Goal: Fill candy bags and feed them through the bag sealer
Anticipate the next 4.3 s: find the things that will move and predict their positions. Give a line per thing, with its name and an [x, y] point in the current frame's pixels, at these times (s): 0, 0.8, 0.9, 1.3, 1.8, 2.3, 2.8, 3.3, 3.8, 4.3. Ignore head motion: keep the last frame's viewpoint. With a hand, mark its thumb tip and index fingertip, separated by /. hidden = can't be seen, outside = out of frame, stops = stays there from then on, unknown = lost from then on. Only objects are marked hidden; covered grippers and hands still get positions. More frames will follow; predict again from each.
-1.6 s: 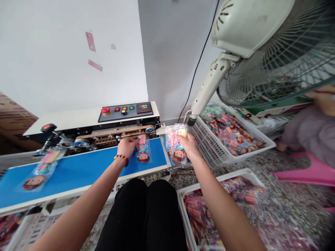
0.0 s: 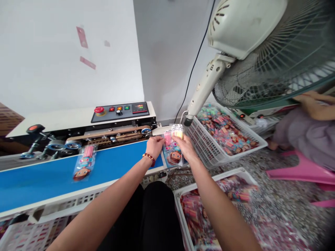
bunch of candy bags with cartoon girl print: [174, 146] [174, 146] [174, 146] [174, 146] [174, 146] [175, 144] [179, 144] [181, 144] [178, 145] [183, 146]
candy bag with cartoon girl print: hidden hidden hidden hidden hidden [164, 141] [161, 137] [163, 143] [131, 153] [77, 166]
left hand: [165, 139]/[166, 143] [165, 137]/[161, 138] [165, 137]/[161, 139] [164, 136]/[160, 141] [162, 136]/[162, 140] [161, 137]/[160, 139] [155, 133]/[156, 135] [159, 138]/[158, 141] [132, 143]/[129, 142] [165, 138]/[167, 139]
right hand: [172, 136]/[172, 136] [172, 138]/[173, 137] [172, 138]/[172, 137] [171, 138]/[172, 137] [173, 137]/[175, 137] [175, 136]/[178, 135] [180, 135]/[182, 132] [184, 136]/[185, 134] [178, 137]/[179, 134] [181, 137]/[180, 136]

